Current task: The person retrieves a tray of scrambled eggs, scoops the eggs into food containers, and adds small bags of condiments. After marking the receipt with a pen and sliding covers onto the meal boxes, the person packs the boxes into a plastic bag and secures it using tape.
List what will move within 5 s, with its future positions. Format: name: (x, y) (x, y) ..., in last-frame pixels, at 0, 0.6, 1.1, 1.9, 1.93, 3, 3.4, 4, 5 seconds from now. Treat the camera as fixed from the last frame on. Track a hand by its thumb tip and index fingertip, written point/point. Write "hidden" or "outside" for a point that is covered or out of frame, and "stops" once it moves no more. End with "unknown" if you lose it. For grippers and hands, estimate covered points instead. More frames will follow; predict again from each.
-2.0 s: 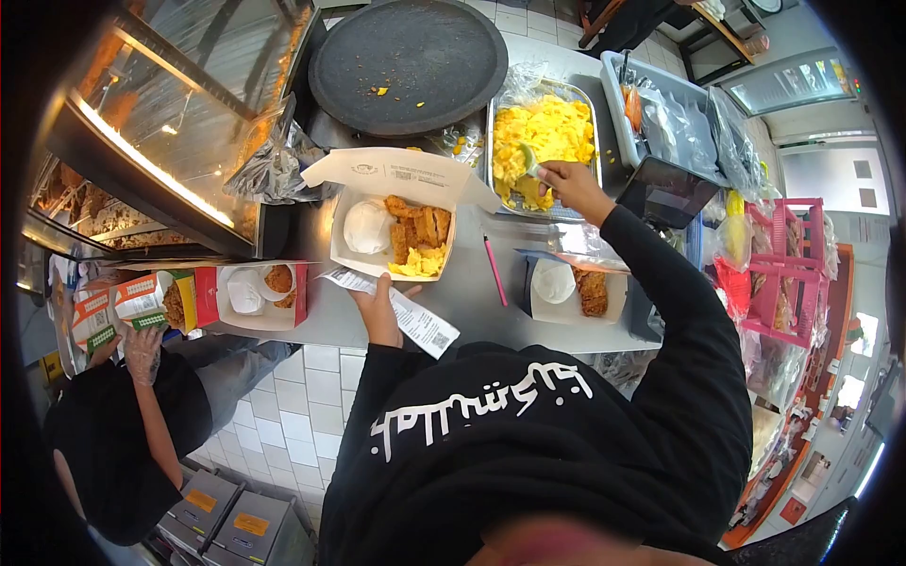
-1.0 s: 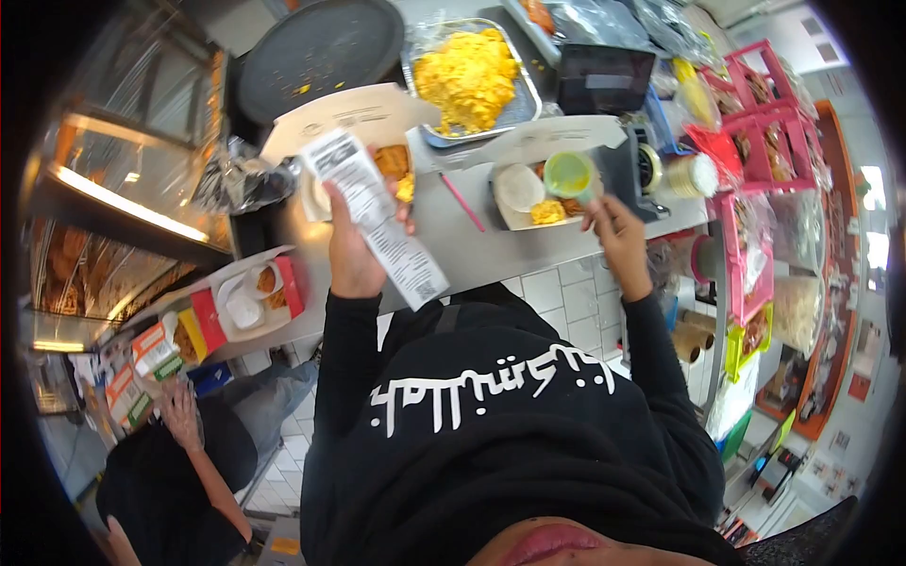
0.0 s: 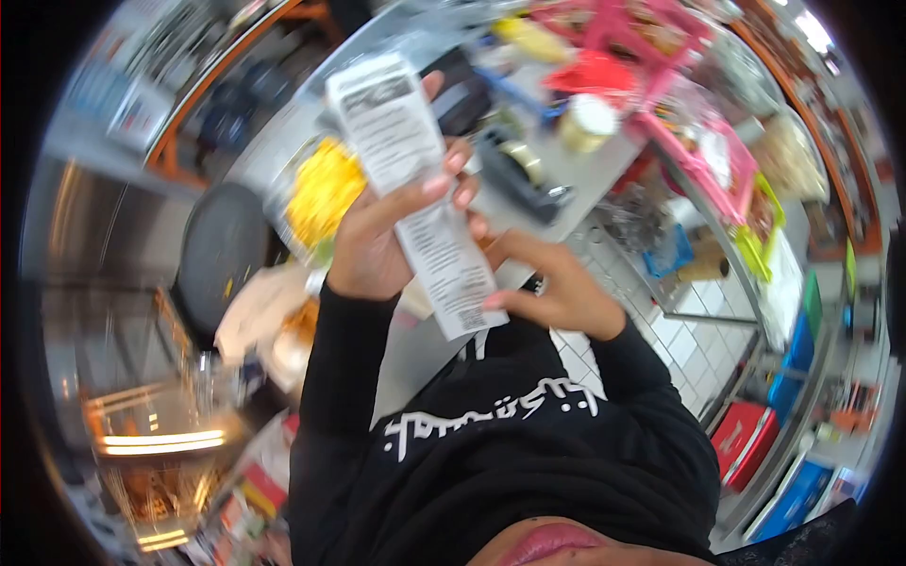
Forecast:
long white paper receipt: (418, 195) (637, 26) (667, 31) (597, 100) (595, 101) (582, 78) (521, 212) (407, 307) (372, 276)
small bag of green condiment: hidden hidden hidden (734, 60) (734, 58) (549, 111) (478, 225) (421, 299) (405, 253)
small bag of brown sauce: hidden hidden hidden hidden hidden hidden outside (485, 188) (448, 246)
left hand: (437, 179)/(435, 93) outside/(634, 0) outside/(660, 1) (577, 65)/(574, 65) (576, 68)/(573, 66) (598, 69)/(578, 69) (519, 181)/(493, 190) (446, 287)/(427, 297) (401, 266)/(374, 265)
right hand: (489, 298)/(489, 277) (743, 67)/(748, 54) (744, 65)/(751, 62) (746, 81)/(744, 80) (747, 78)/(746, 77) outside outside (525, 121)/(516, 116) (469, 104)/(451, 110)

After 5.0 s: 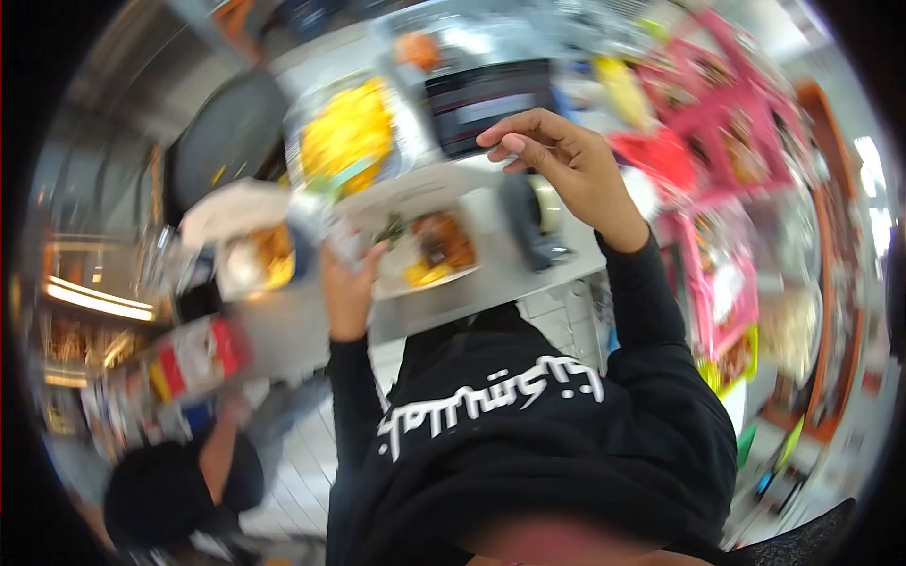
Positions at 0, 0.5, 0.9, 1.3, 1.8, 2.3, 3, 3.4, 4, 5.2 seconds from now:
long white paper receipt: (344, 243) (350, 212) (349, 301) (349, 314) (357, 301) (319, 316) (358, 330) (321, 273) (306, 333) (351, 290)
pink pen: (340, 262) (340, 262) (340, 262) (340, 262) (340, 262) (340, 262) (340, 262) (340, 262) (340, 262) (350, 325)
small bag of green condiment: (389, 229) (412, 217) stops
small bag of green condiment: hidden hidden hidden hidden hidden hidden hidden (836, 235) (646, 138) (238, 281)
left hand: (374, 247)/(351, 233) (401, 213)/(380, 201) (375, 294)/(360, 295) (378, 304)/(363, 307) (372, 286)/(356, 287) (326, 302)/(329, 301) (373, 316)/(368, 312) (351, 283)/(337, 286) (321, 345)/(314, 345) (342, 325)/(330, 297)
right hand: (514, 141)/(494, 135) (802, 230)/(802, 232) (804, 251)/(802, 246) (804, 252)/(803, 248) (809, 259)/(809, 257) (832, 287)/(835, 288) (789, 224)/(788, 222) (829, 228)/(830, 234) (632, 149)/(639, 113) (339, 325)/(348, 307)

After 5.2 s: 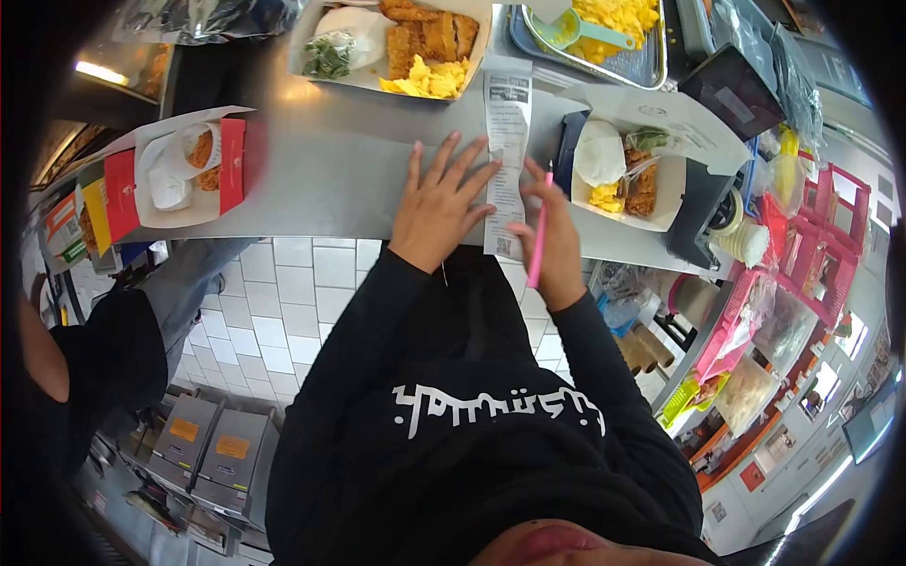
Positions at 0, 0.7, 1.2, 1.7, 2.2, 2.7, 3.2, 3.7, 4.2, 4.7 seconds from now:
orange and blue katsu meal box: (623, 170) (623, 170) (623, 170) (623, 170) (625, 169) (625, 180) (620, 182) (617, 178) (632, 166) (644, 166)
pink pen: (541, 226) (542, 236) (543, 252) (469, 148) stops
right hand: (520, 216)/(543, 198) (519, 211)/(537, 226) (526, 222)/(542, 235) (586, 194)/(581, 159) (736, 168)/(735, 161) (706, 223)/(704, 193) (672, 254)/(691, 201) (655, 232)/(664, 210) (689, 208)/(691, 192) (696, 197)/(700, 181)

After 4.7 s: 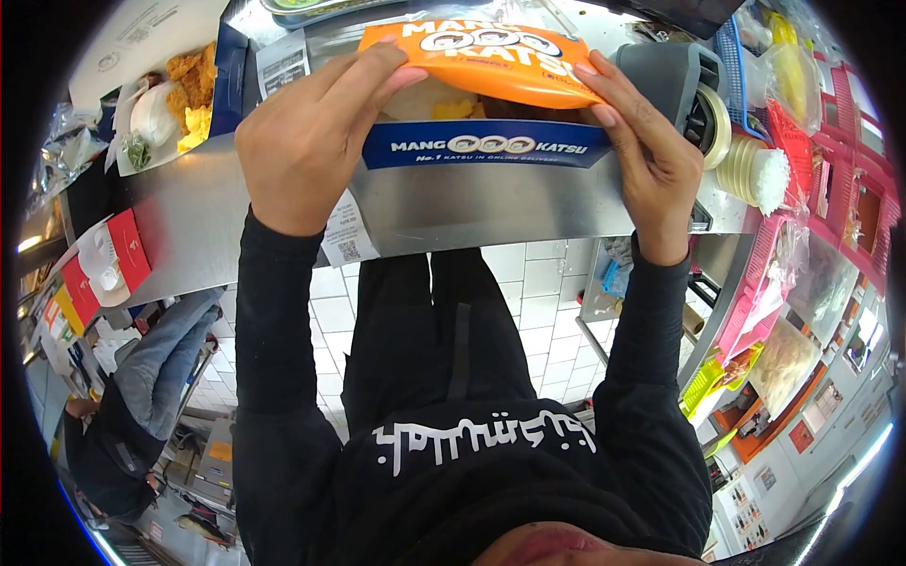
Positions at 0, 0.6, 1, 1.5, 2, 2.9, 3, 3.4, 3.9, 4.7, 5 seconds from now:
orange and blue katsu meal box: (173, 106) (173, 106) (173, 106) (173, 106) (173, 106) (171, 105) (181, 100) (167, 123) (488, 118) (491, 133) (493, 137)
orange and blue katsu meal box: (484, 88) (476, 109) (488, 129) stops
left hand: (383, 84)/(388, 51) (407, 169)/(416, 123) (479, 192)/(483, 148) (481, 193)/(487, 153) (466, 191)/(487, 145) (118, 151)/(109, 142) (128, 151)/(121, 141) (96, 221)/(89, 208) (321, 175)/(301, 136) (266, 142)/(272, 67) (296, 148)/(281, 45)
right hand: (600, 106)/(592, 73) (577, 166)/(566, 134) (698, 225)/(731, 216) (673, 266)/(669, 268) (541, 244)/(531, 240) (196, 122)/(226, 99) (202, 111)/(222, 87) (234, 122)/(240, 79) (658, 179)/(650, 149) (725, 155)/(705, 86) (716, 162)/(684, 91)

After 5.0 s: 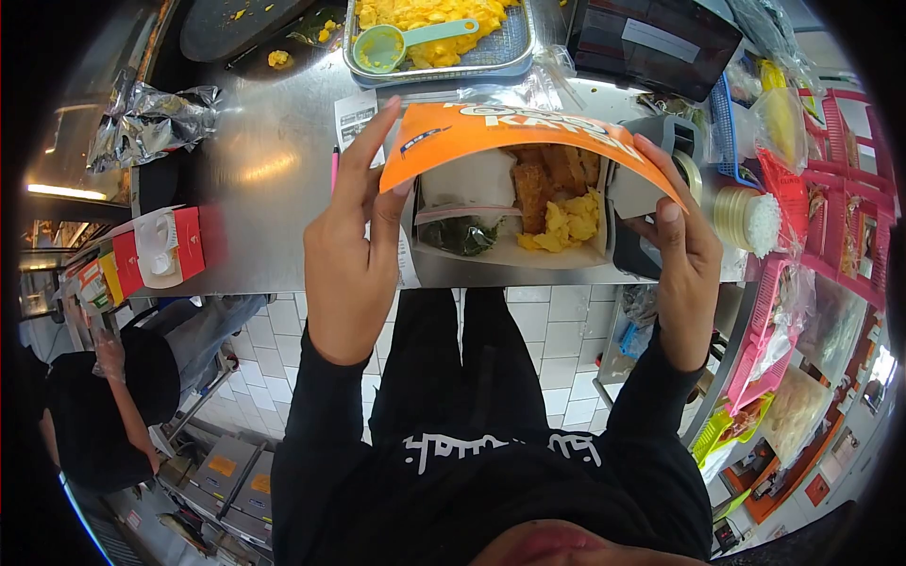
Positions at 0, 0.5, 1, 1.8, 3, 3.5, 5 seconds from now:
orange and blue katsu meal box: (517, 191) (522, 177) (517, 184) (525, 173) stops
clear plastic carrier bag: hidden hidden hidden hidden hidden (715, 494) (693, 473)
left hand: (398, 180)/(395, 115) (446, 212)/(417, 128) (444, 245)/(454, 195) (507, 247)/(507, 247) (515, 264)/(540, 217) (692, 362)/(705, 345) (683, 411)/(691, 400)
right hand: (663, 198)/(647, 152) (641, 257)/(635, 164) (589, 248)/(581, 222) (682, 278)/(681, 266) (559, 274)/(562, 278) (714, 489)/(721, 491) (683, 490)/(682, 489)

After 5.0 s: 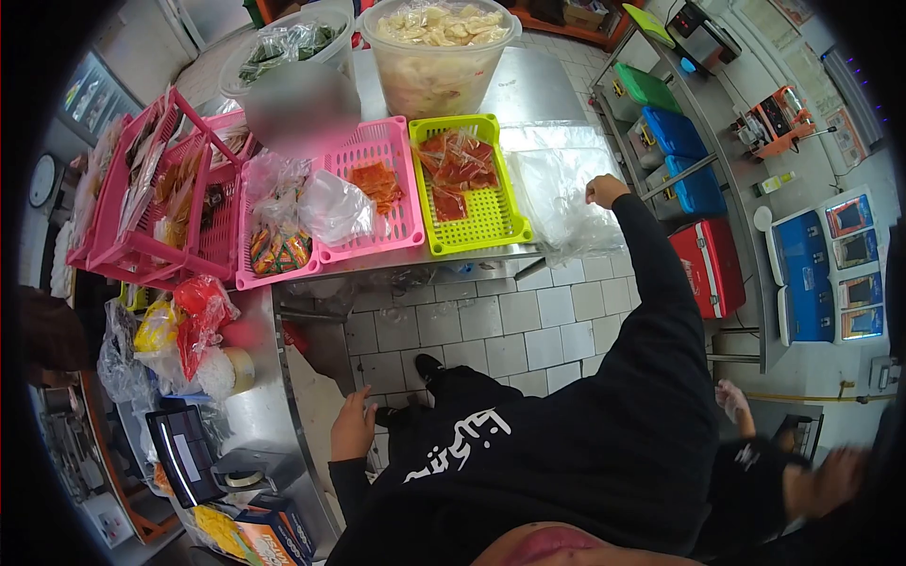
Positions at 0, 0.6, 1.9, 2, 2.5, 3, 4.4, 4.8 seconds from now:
clear plastic carrier bag: (563, 191) (568, 202) (456, 277) (423, 248) (302, 375) (300, 465) outside outside
clear plastic carrier bag: hidden hidden (501, 235) (468, 223) (554, 178) (420, 317) hidden hidden
left hand: (374, 408)/(368, 390) (386, 416)/(378, 399) (365, 291)/(366, 269) (335, 307)/(335, 298) (245, 416)/(254, 418) (288, 451)/(298, 446) outside outside
right hand: (591, 200)/(590, 201) (590, 202)/(588, 202) (536, 182)/(527, 185) (555, 181)/(549, 188) (600, 127)/(594, 124) (285, 354)/(274, 342) outside outside

